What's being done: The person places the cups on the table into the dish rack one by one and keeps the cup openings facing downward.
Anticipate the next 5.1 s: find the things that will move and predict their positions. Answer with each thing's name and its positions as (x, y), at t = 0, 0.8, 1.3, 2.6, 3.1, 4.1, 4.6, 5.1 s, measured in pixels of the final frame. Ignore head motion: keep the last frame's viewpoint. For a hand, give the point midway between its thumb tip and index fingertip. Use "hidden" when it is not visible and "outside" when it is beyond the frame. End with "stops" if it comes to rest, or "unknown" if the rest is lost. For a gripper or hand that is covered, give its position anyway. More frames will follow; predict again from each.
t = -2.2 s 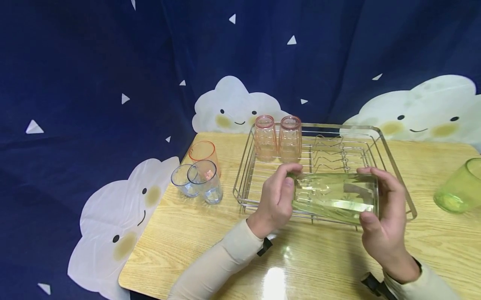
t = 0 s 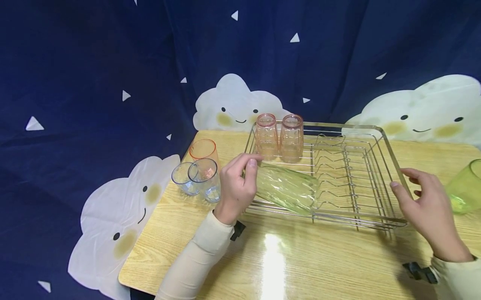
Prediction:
green translucent cup: (284, 187) (281, 185) (281, 181) (270, 160) (269, 153) (264, 156) stops
left hand: (260, 159) (258, 158) (260, 153) (273, 136) (278, 130) (276, 142) (276, 141) (269, 129)

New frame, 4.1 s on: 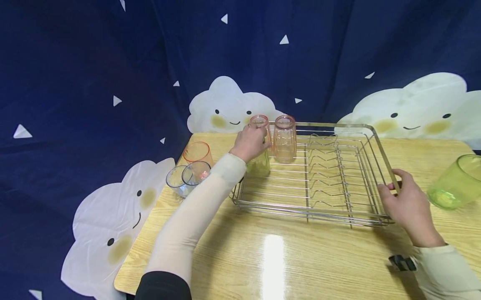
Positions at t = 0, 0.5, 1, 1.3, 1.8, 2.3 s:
left hand: (269, 143) (269, 142) (261, 130) (252, 136) (247, 149) (242, 159)

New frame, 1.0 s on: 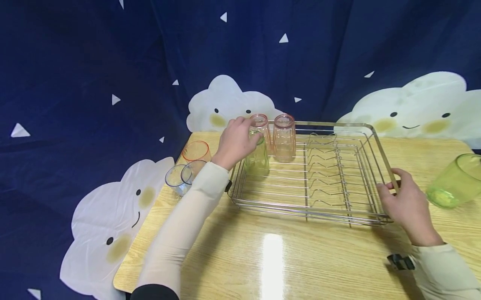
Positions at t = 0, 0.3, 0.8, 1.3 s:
left hand: (260, 129) (251, 135) (246, 148) (241, 158)

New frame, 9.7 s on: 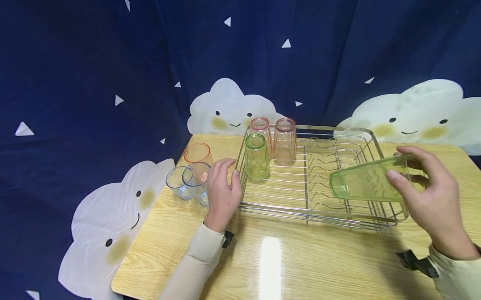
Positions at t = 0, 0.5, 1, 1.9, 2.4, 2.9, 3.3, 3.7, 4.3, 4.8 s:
green translucent cup: (370, 180) (360, 182) (346, 186) (334, 190) (325, 192) (314, 191) (302, 179) (295, 176) (289, 170) (284, 163)
left hand: (239, 165) (267, 170) (291, 173) (304, 185) (298, 181) (292, 173) (279, 164) (277, 161) (277, 156) (277, 147)
right hand: (394, 159) (389, 162) (375, 165) (362, 167) (351, 171) (337, 181) (360, 174) (379, 170) (392, 172) (392, 175)

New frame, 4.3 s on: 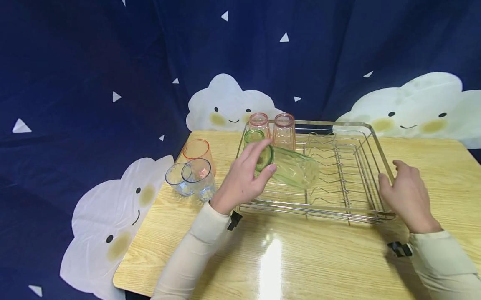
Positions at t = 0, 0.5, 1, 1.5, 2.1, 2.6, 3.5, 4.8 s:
green translucent cup: (288, 166) (283, 159) (287, 154) (286, 154) stops
left hand: (276, 152) (276, 142) (288, 137) (295, 137) (295, 135) (295, 137) (291, 140) (262, 140)

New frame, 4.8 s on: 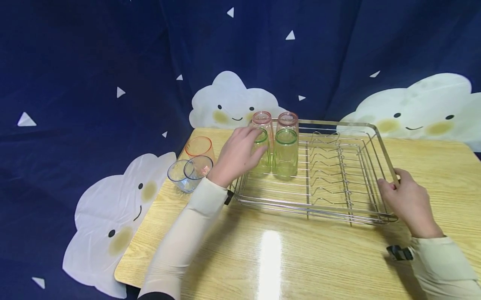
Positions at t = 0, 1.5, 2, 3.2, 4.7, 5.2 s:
clear blue-rimmed cup: (201, 172) (206, 178) (206, 178) (213, 179) (214, 177) (212, 171)
left hand: (265, 138) (214, 159) (217, 162) (226, 169) (225, 168) (215, 159)

